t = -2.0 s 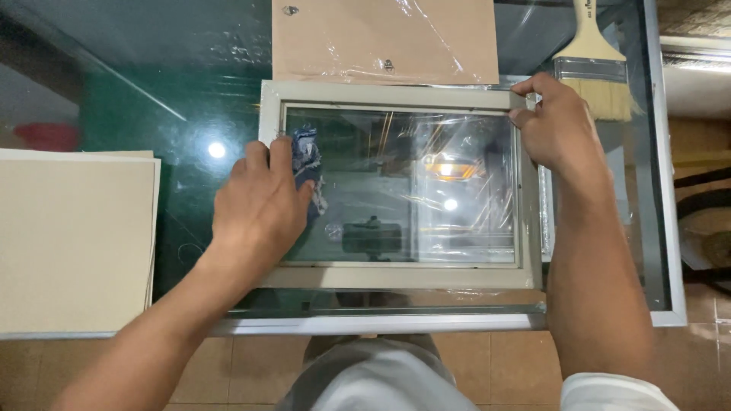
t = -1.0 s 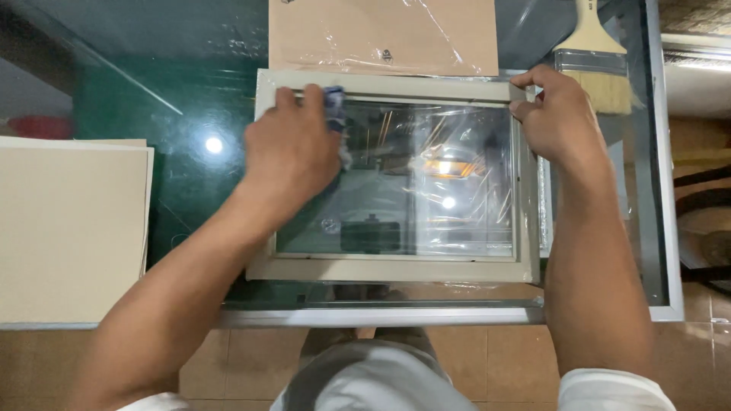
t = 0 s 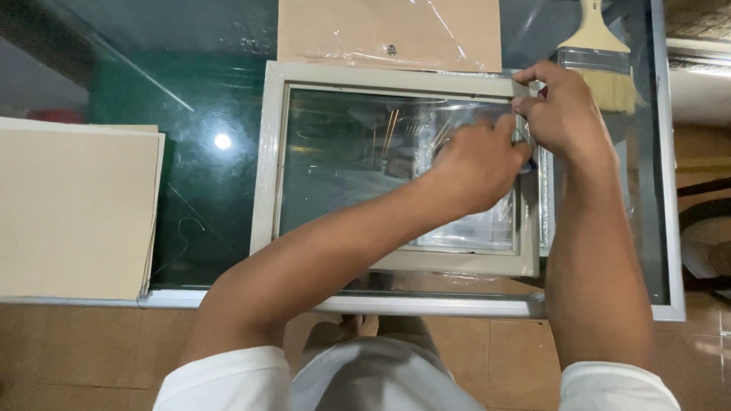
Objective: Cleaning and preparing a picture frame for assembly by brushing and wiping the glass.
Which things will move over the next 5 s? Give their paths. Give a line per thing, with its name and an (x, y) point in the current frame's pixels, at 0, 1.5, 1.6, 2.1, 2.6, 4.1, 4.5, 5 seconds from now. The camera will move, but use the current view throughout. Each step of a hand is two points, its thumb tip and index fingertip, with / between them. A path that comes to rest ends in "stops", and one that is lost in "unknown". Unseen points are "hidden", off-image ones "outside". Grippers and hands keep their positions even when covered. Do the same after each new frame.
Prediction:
blue cloth rag: (520, 158) (417, 112) (355, 103) (440, 100) (426, 119) (339, 122) (374, 136) (388, 165)
left hand: (498, 162)/(505, 148) (407, 133)/(407, 115) (350, 124)/(341, 106) (437, 117)/(426, 104) (425, 135)/(422, 118) (347, 125)/(330, 96) (371, 159)/(358, 120) (380, 200)/(369, 139)
right hand: (522, 105)/(518, 82) (523, 105)/(519, 84) (523, 105)/(519, 84) (521, 107)/(518, 86) (523, 105)/(519, 85) (503, 107)/(509, 73) (378, 171)/(379, 119) (398, 158)/(410, 178)

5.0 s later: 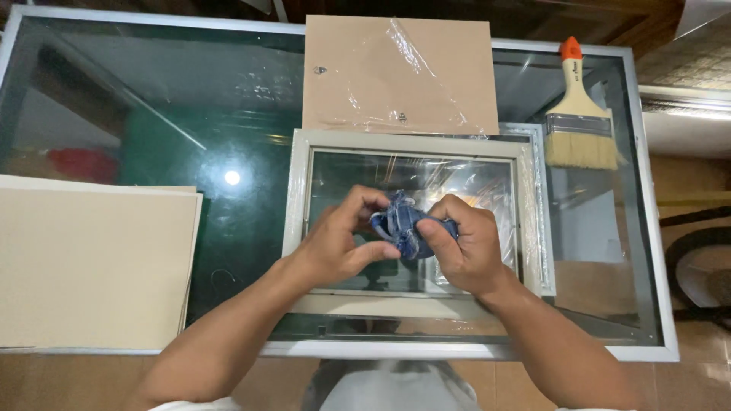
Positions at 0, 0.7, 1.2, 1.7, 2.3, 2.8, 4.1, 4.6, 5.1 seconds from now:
blue cloth rag: (409, 226) (420, 236) (411, 226) (497, 188) (426, 186) (436, 181) (319, 270) (449, 265) (405, 229)
left hand: (402, 256)/(391, 202) (401, 248)/(403, 215) (402, 247)/(394, 223) (315, 160)/(307, 135) (304, 137)/(302, 129) (313, 141)/(305, 131) (325, 136)/(312, 132) stops
right hand: (418, 222)/(428, 237) (414, 250)/(433, 231) (425, 230)/(403, 193) (489, 182)/(495, 173) (417, 202)/(427, 179) (435, 191)/(434, 176) (331, 292)/(324, 284) (464, 287)/(441, 274) (402, 243)/(412, 208)

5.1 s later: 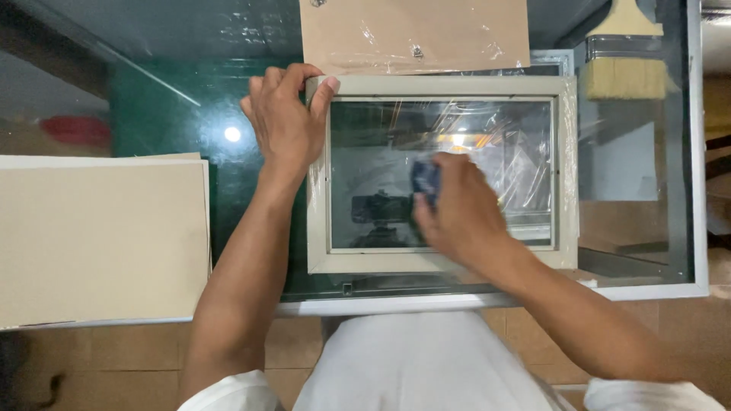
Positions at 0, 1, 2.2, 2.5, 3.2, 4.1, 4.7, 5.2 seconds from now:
blue cloth rag: (427, 183) (520, 132) (348, 125) (509, 128) (384, 134) (469, 166) (345, 152) (540, 130)
right hand: (425, 198)/(435, 159) (511, 149)/(526, 130) (345, 150)/(342, 134) (504, 142)/(503, 126) (391, 150)/(396, 115) (458, 147)/(488, 150) (344, 171)/(352, 126) (528, 143)/(558, 112)

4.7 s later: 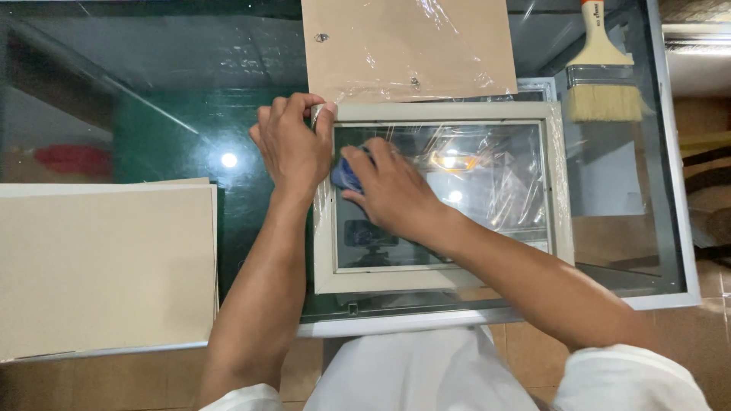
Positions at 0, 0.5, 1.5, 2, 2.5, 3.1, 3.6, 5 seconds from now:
blue cloth rag: (348, 174) (531, 149) (520, 164) (425, 207) (366, 171) (509, 158) (425, 184) (387, 221)
right hand: (348, 192)/(355, 149) (521, 162)/(546, 133) (516, 182)/(507, 145) (430, 218)/(427, 180) (360, 176)/(377, 159) (504, 157)/(514, 130) (437, 202)/(419, 166) (379, 235)/(397, 195)

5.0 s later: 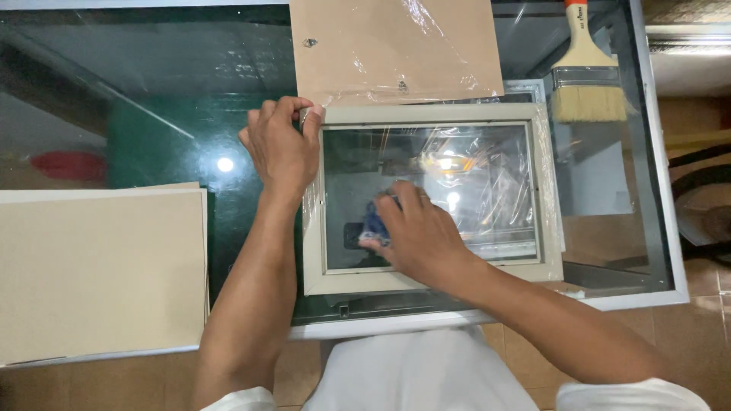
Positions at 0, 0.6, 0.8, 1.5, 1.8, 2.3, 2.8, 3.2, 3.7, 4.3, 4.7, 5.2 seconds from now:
blue cloth rag: (377, 223) (351, 165) (334, 138) (512, 192) (494, 241) (403, 229) (397, 228) (479, 198) (345, 212) (342, 199) (479, 156) (387, 165)
left hand: (318, 112)/(309, 111) (312, 110)/(309, 111) (310, 108)/(308, 110) (311, 109)/(309, 111) (310, 109)/(309, 111) (308, 110)/(307, 111) (316, 107)/(312, 108) (335, 114)/(313, 103) stops
right hand: (370, 237)/(387, 197) (354, 167)/(358, 148) (332, 154)/(332, 136) (513, 202)/(514, 181) (489, 256)/(483, 232) (407, 247)/(395, 223) (398, 239)/(400, 218) (470, 210)/(476, 189) (355, 232)/(338, 217) (344, 205)/(347, 179) (473, 176)/(465, 149) (391, 180)/(379, 166)

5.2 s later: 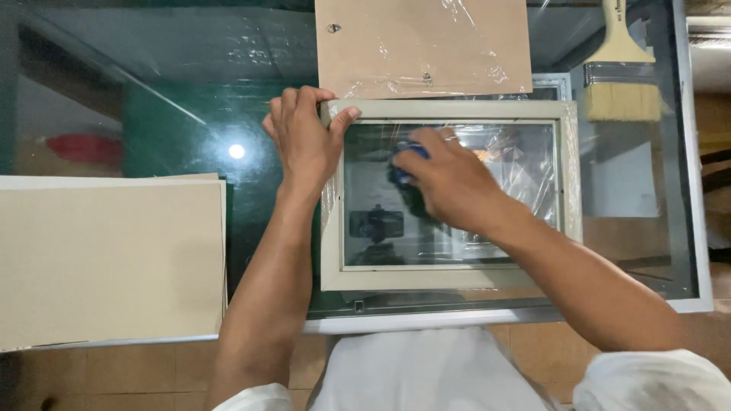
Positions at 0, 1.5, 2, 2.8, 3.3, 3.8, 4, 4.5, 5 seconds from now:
blue cloth rag: (410, 160) (457, 158) (445, 165) (551, 177) (358, 187) (548, 197) (506, 196) (380, 211) (538, 216)
right hand: (414, 175)/(401, 161) (457, 178)/(445, 159) (448, 183)/(435, 166) (553, 201)/(542, 178) (359, 204)/(351, 196) (547, 220)/(537, 201) (509, 221)/(495, 203) (398, 227)/(377, 220) (534, 238)/(520, 225)

